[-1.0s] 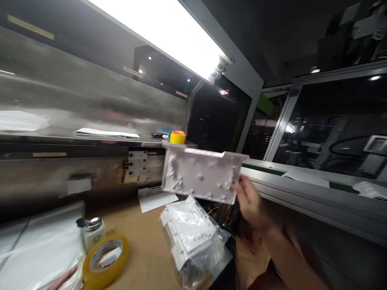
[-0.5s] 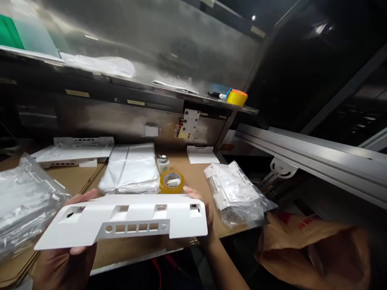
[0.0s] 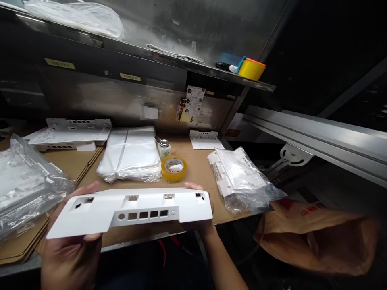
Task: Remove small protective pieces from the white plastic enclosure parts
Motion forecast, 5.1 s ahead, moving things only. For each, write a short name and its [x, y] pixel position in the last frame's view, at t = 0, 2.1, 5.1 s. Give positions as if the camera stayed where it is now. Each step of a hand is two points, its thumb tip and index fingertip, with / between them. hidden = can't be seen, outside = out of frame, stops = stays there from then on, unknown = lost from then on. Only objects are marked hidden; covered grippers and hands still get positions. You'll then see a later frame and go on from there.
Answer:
white plastic enclosure panel: [133, 209] [97, 211] [129, 203]
small white folded wipe: hidden [147, 203] [168, 218]
left hand: [110, 219]/[95, 188] [32, 234]/[45, 197] [79, 222]/[98, 199]
right hand: [180, 209]/[192, 187] [144, 205]/[143, 197] [170, 217]/[166, 211]

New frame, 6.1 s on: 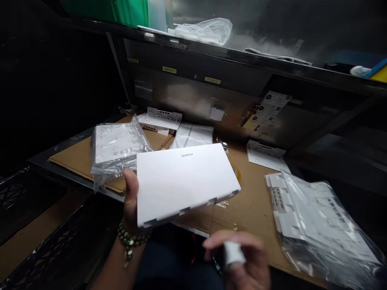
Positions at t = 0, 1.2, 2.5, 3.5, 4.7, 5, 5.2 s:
white plastic enclosure panel: [184, 181] [195, 193] [193, 179] [169, 177] hidden hidden [201, 190]
small white folded wipe: [233, 254] [278, 202] [196, 233] [241, 199] [242, 182] [241, 175] [223, 177]
left hand: [130, 168]/[165, 155] [186, 199]/[186, 193] [181, 175]/[185, 161] [144, 180]/[145, 162] unknown
right hand: [251, 250]/[248, 236] [275, 207]/[278, 201] [202, 230]/[199, 223] [243, 205]/[243, 199] [246, 184]/[245, 178] [242, 181]/[242, 175] [229, 184]/[232, 176]

